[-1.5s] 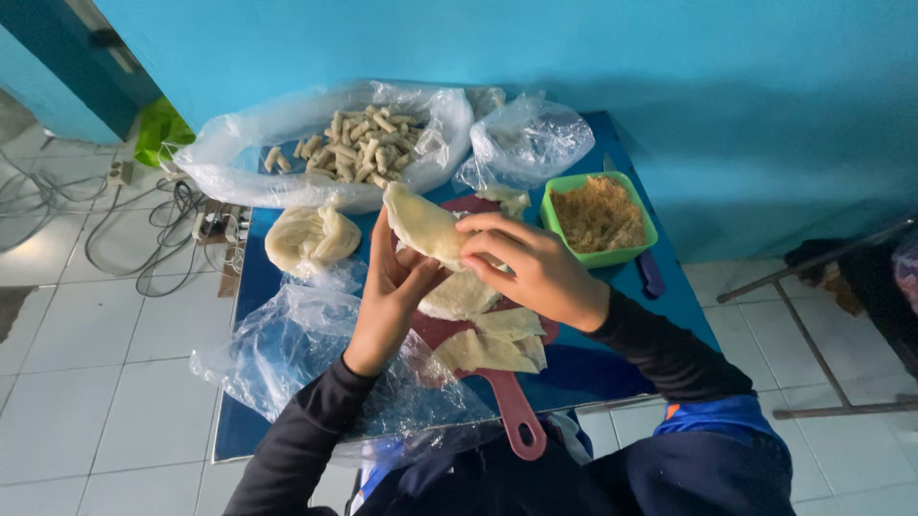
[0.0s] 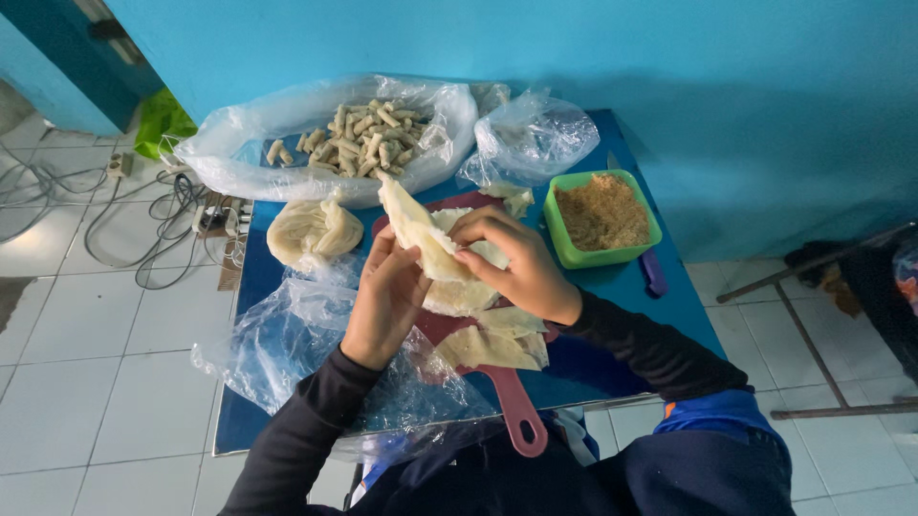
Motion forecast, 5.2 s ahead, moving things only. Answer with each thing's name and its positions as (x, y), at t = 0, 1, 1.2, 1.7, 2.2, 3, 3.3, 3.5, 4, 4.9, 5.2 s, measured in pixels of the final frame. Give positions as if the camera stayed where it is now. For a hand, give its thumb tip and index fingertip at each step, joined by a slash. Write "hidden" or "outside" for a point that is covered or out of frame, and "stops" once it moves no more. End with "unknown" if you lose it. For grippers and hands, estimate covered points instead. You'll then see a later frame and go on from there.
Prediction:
bunch of pale round spring roll wrappers: (423, 232) (438, 264) (443, 269) (452, 291) (430, 308) (374, 256) (362, 236) (349, 342) (365, 335) (391, 325) (390, 326)
thin round spring roll wrapper: hidden (474, 243) (463, 241) (478, 258) (507, 265) (530, 200) (538, 214) (497, 269) (473, 275) (453, 256) (456, 262)
left hand: (410, 252)/(412, 220) (417, 267)/(416, 225) (425, 272)/(425, 224) (439, 276)/(431, 226) (423, 286)/(441, 248) (349, 242)/(365, 220) (324, 236)/(334, 220) (381, 262)/(390, 223) (409, 267)/(406, 253) (423, 290)/(422, 282) (424, 295)/(424, 286)
right hand: (458, 257)/(459, 245) (478, 227)/(470, 221) (476, 230)/(472, 226) (482, 229)/(482, 215) (503, 216)/(503, 199) (557, 145)/(555, 146) (522, 180)/(514, 180) (481, 216)/(470, 214) (481, 251)/(468, 235) (494, 247)/(489, 248) (506, 265)/(497, 261)

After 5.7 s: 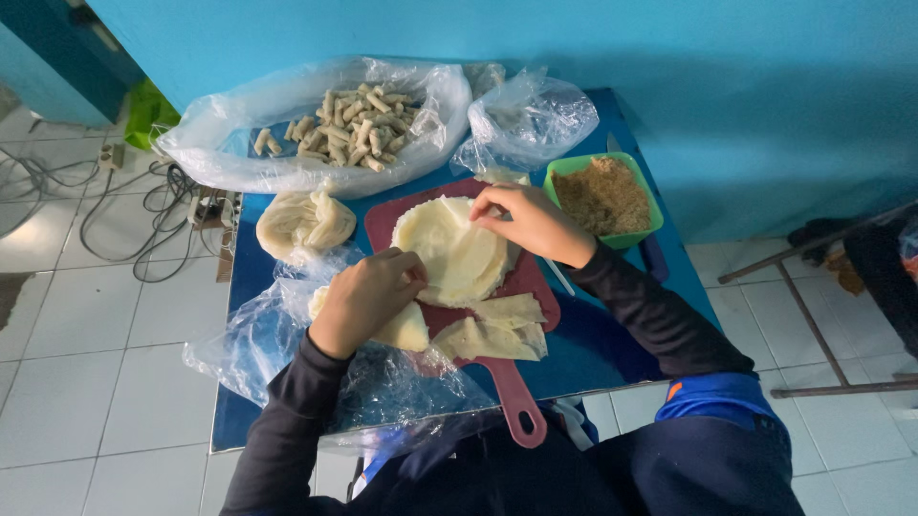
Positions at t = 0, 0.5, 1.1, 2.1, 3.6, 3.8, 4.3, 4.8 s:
bunch of pale round spring roll wrappers: (390, 320) (375, 299) (385, 307) (386, 308) (404, 219) (424, 210) (469, 269) (473, 269)
thin round spring roll wrapper: (453, 251) (449, 251) (446, 248) (446, 249) (421, 228) stops
left hand: (422, 285)/(419, 276) (383, 251)/(378, 242) (407, 251)/(391, 252) (411, 258)/(389, 253) (358, 209)/(374, 184) (332, 204)/(394, 190) (432, 261)/(455, 240) (443, 261)/(454, 240)
right hand: (478, 224)/(477, 213) (485, 235)/(483, 222) (478, 294)/(468, 276) (472, 290)/(474, 283) (467, 236)/(443, 202) (485, 213)/(474, 174) (492, 218)/(471, 207) (462, 234)/(469, 214)

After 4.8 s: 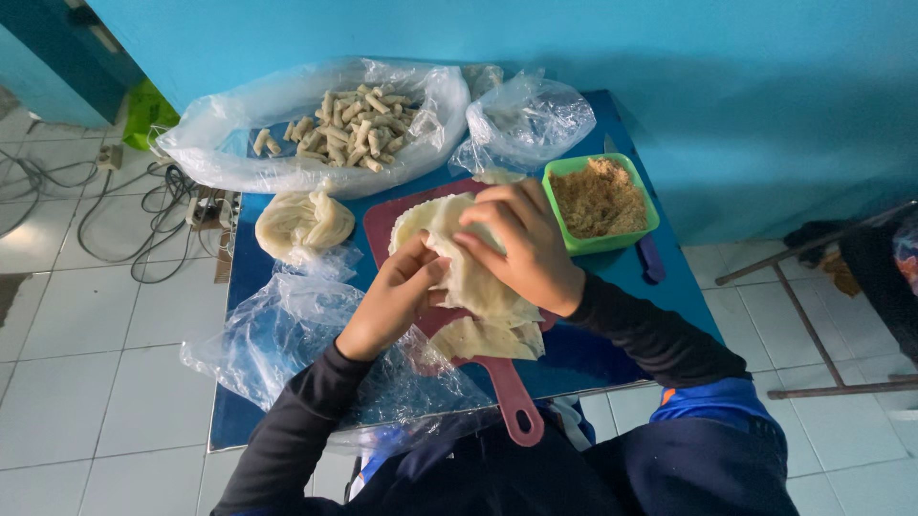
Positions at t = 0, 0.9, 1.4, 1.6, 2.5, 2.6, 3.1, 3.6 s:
bunch of pale round spring roll wrappers: (470, 269) (437, 248) (450, 249) (458, 268) (368, 324) (380, 350) (372, 306) hidden
thin round spring roll wrapper: hidden hidden hidden (492, 263) (489, 245) (488, 261) (433, 223) (446, 251)
left hand: (441, 261)/(452, 240) (427, 246)/(423, 213) (445, 259)/(434, 224) (436, 255)/(435, 227) (410, 261)/(404, 204) (431, 283)/(428, 234) (401, 248)/(399, 242) (419, 287)/(422, 276)
right hand: (460, 234)/(467, 214) (470, 223)/(462, 216) (455, 230)/(445, 214) (465, 210)/(464, 194) (483, 204)/(467, 196) (478, 224)/(461, 217) (468, 243)/(464, 240) (495, 271)/(491, 267)

